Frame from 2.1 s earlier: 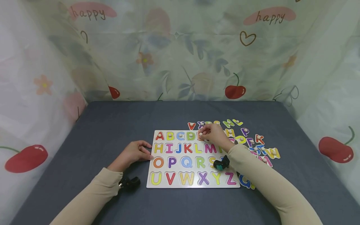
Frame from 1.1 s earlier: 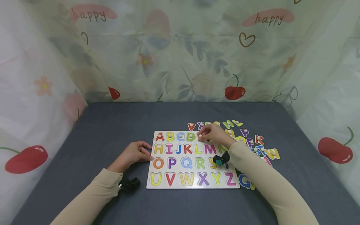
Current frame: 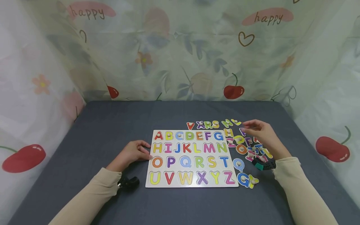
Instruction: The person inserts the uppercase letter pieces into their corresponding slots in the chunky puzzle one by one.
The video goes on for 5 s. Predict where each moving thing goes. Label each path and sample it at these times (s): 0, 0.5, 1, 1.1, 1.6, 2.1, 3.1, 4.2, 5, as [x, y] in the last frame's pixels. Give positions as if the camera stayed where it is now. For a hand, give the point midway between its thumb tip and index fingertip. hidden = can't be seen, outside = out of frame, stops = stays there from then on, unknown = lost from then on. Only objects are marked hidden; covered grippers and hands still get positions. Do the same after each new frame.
purple letter F piece: [249, 141] [249, 141] [249, 141] [249, 141] [249, 140] [238, 129] [208, 133] stops
right hand: [240, 126] [248, 133] [246, 139] [245, 140] [247, 138] [236, 128] [208, 132] [207, 135] [219, 125]

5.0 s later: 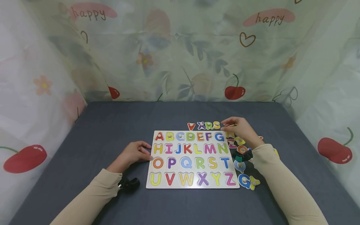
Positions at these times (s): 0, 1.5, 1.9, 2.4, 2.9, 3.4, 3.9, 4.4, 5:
blue letter G piece: [244, 181] [244, 181] [244, 181] [244, 181] [244, 179] [237, 152] [224, 131] [219, 133] [219, 136]
right hand: [220, 126] [242, 175] [241, 178] [240, 178] [241, 177] [234, 152] [222, 130] [217, 132] [217, 136]

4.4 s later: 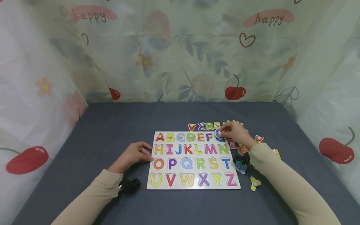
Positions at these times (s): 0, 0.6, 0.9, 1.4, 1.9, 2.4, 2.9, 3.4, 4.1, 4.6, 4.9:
right hand: [218, 132] [218, 136] [218, 136] [218, 137] [217, 135] [229, 131] [242, 128] [231, 126] [227, 131] stops

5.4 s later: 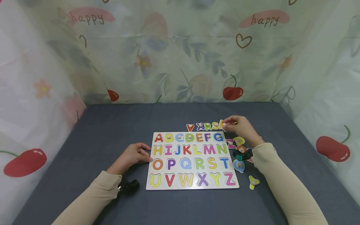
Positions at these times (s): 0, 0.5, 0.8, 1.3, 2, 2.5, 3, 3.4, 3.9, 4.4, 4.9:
yellow letter H piece: [222, 124] [204, 127] [189, 133] [166, 142] [157, 149] stops
right hand: [222, 124] [204, 127] [189, 133] [167, 143] [158, 148] [158, 149] [159, 145] [181, 134] [220, 129] [240, 136] [250, 149]

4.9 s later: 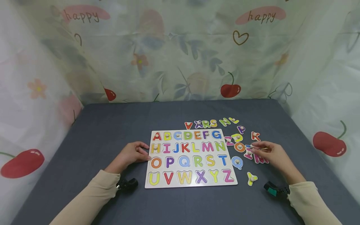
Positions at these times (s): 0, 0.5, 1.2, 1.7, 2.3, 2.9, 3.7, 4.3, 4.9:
pink letter I piece: [249, 154] [249, 153] [250, 150] [232, 137] [181, 139] [167, 145] stops
right hand: [248, 146] [245, 151] [247, 148] [231, 137] [182, 139] [167, 145] [167, 148] [173, 140] [221, 125]

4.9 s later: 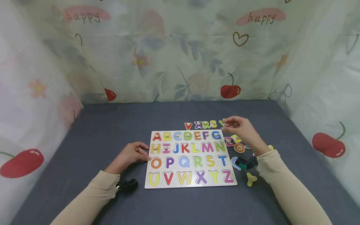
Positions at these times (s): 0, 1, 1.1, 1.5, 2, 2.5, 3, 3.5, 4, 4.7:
blue letter J piece: [248, 147] [248, 147] [250, 147] [250, 146] [249, 141] [227, 128] [195, 133] [179, 144] [176, 149] [176, 148]
right hand: [221, 125] [249, 143] [248, 144] [246, 146] [247, 140] [225, 128] [194, 133] [179, 143] [177, 147] [176, 148]

